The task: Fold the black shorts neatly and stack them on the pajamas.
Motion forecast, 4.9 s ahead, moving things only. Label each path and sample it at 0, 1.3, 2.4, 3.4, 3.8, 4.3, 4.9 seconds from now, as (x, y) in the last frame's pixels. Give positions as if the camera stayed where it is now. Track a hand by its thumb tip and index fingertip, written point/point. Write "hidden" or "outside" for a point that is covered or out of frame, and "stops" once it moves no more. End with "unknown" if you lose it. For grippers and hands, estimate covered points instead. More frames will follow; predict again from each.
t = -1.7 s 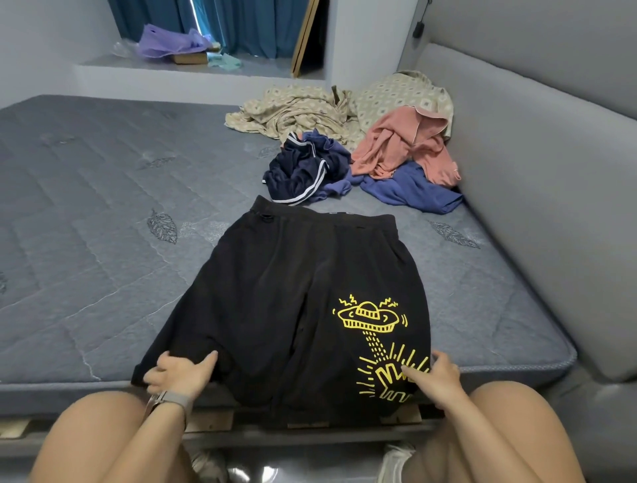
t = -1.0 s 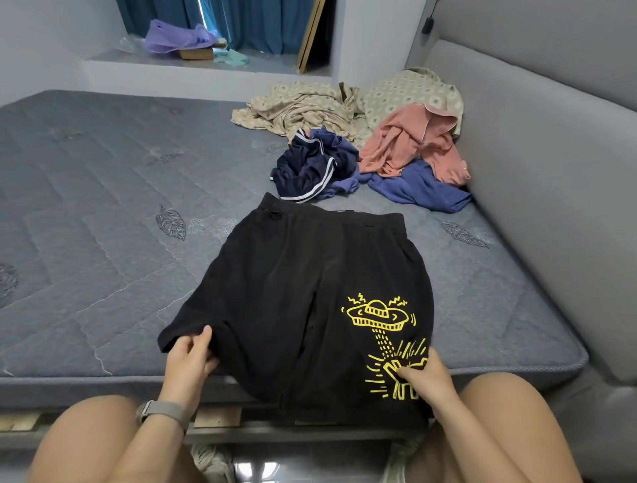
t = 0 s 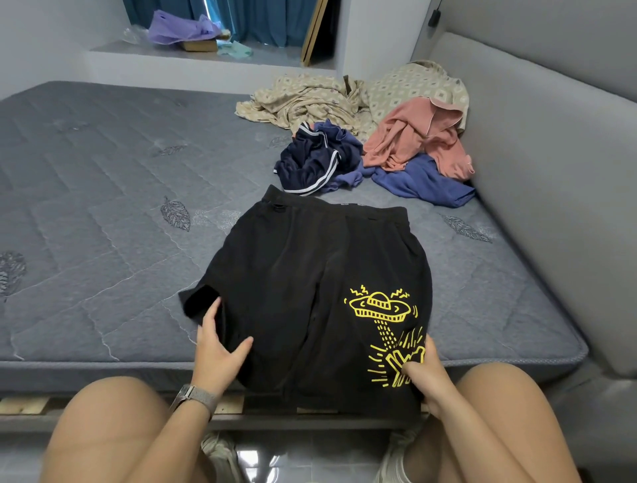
black shorts with yellow print: (317, 297) (266, 286) (276, 290) (256, 288) (270, 286) (328, 276) (341, 273)
left hand: (252, 339)/(220, 301) (257, 308)/(262, 304) (216, 310)/(221, 307) (187, 298)/(172, 316) (214, 319)/(207, 308) (252, 246)/(251, 239) (290, 341)/(284, 286)
right hand: (400, 366)/(407, 334) (289, 292)/(278, 270) (379, 233)/(372, 221) (280, 219)/(286, 192) (305, 199)/(316, 210) (427, 249)/(434, 255) (372, 291)/(370, 296)

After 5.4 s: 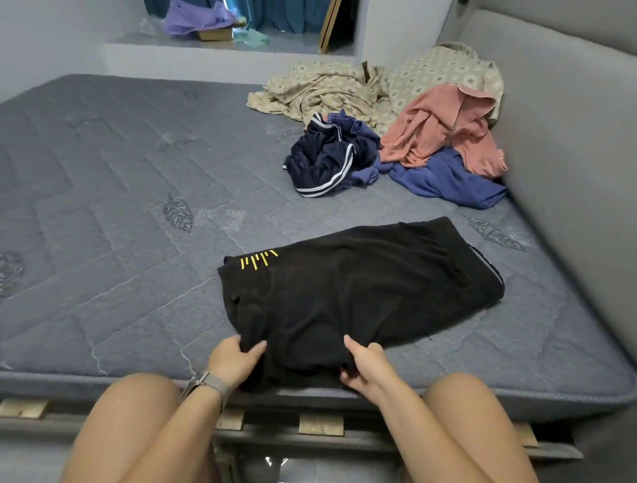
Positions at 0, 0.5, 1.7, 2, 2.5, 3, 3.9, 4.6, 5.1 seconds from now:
black shorts with yellow print: (348, 297) (342, 297) (334, 282) (337, 285) (299, 278) (269, 288) (276, 290) (273, 291) (201, 196)
left hand: (264, 340)/(254, 348) (265, 320)/(252, 332) (255, 296)/(249, 309) (241, 294)/(238, 301) (226, 271)/(239, 281) (223, 273)/(227, 283) (251, 273)/(246, 275) (250, 278)/(245, 286) (160, 175)/(160, 195)
right hand: (343, 336)/(346, 346) (401, 311)/(435, 318) (449, 284)/(452, 288) (450, 270)/(450, 273) (348, 220)/(360, 217) (195, 335)/(219, 320) (317, 269)/(322, 279) (305, 269)/(312, 264) (244, 176)/(248, 178)

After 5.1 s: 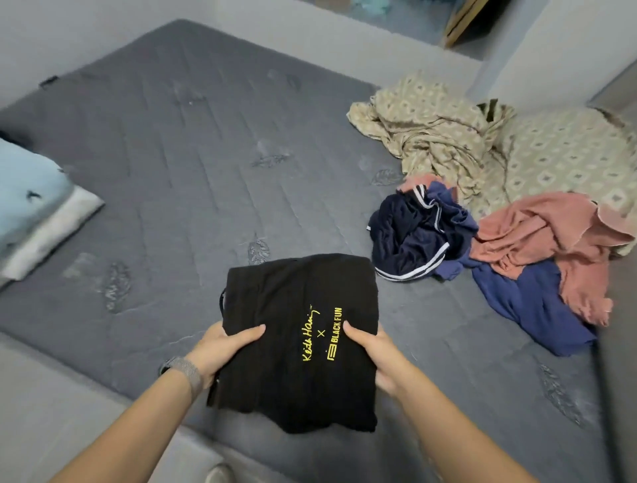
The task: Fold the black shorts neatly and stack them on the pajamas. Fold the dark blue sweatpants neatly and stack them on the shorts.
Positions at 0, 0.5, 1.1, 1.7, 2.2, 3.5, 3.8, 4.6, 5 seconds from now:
black shorts with yellow print: (299, 341) outside outside outside outside hidden hidden hidden hidden
dark blue sweatpants with white stripes: (415, 234) (415, 234) (415, 234) (415, 234) (415, 234) (415, 234) (410, 240) (305, 180) (360, 128)
left hand: (272, 329)/(263, 322) outside outside outside outside (303, 252)/(306, 242) (293, 258)/(297, 250) (330, 75)/(331, 114) outside
right hand: (341, 326)/(342, 314) (7, 203)/(32, 199) outside outside (11, 155)/(19, 140) (369, 261)/(378, 251) (364, 254)/(369, 257) (316, 162)/(355, 112) (387, 108)/(393, 96)

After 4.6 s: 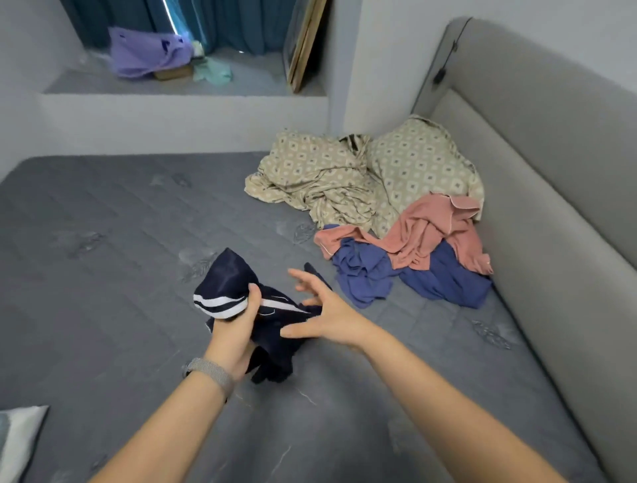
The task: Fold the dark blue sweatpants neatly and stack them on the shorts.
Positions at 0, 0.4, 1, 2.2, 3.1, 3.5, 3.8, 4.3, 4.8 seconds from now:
dark blue sweatpants with white stripes: (264, 319) (300, 275) (370, 337) (377, 412) (419, 401) (445, 429) (419, 427) (304, 412) (373, 379)
left hand: (265, 280)/(269, 285) (278, 234)/(293, 238) (335, 236)/(329, 263) (370, 390)/(344, 360) outside/(428, 424) outside outside outside (467, 335)/(460, 339)
right hand: (280, 334)/(285, 275) (321, 313)/(322, 307) (442, 267)/(448, 292) (411, 369)/(394, 378) outside outside outside outside (481, 406)/(466, 404)

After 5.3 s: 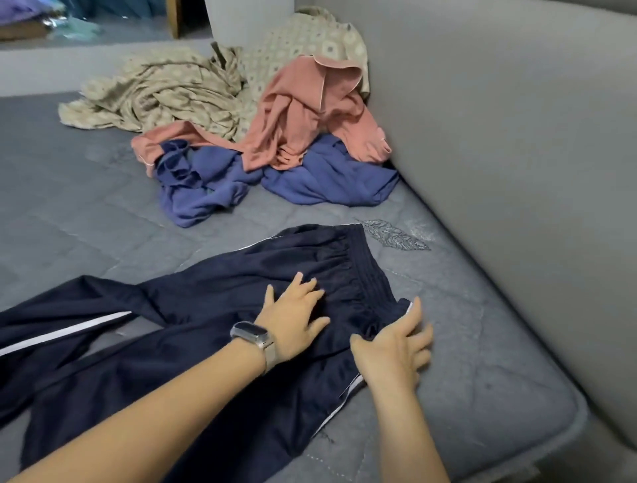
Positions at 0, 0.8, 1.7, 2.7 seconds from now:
dark blue sweatpants with white stripes: (209, 334) (176, 368) (174, 368) (153, 390)
left hand: (326, 313)/(323, 284) (63, 435)/(100, 465) (38, 425)/(51, 419) outside
right hand: (356, 334)/(416, 300) (162, 439)/(186, 361) (193, 442)/(200, 353) outside

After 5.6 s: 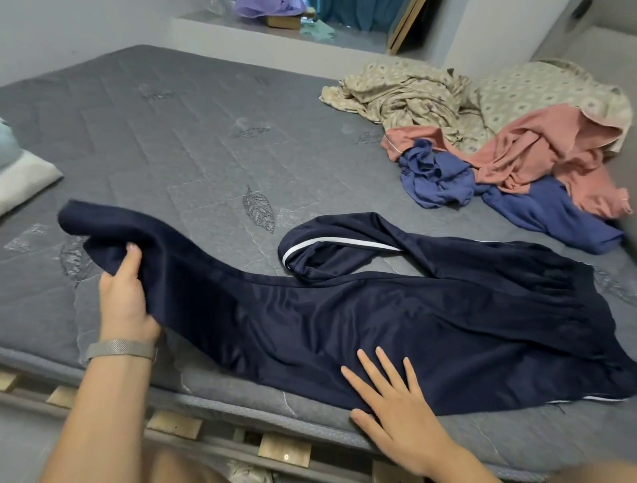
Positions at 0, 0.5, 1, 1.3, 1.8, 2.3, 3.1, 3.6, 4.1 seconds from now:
dark blue sweatpants with white stripes: (378, 314) (377, 317) (375, 318) (394, 310) (402, 307) (391, 307) (389, 299) (400, 297) (380, 303)
right hand: (349, 411)/(342, 378) (427, 377)/(417, 339) (414, 332)/(411, 309) (419, 306)/(422, 283) (417, 305)/(415, 275) (415, 305)/(417, 269) (415, 307)/(414, 266) (426, 295)/(439, 297) (402, 316)/(384, 318)

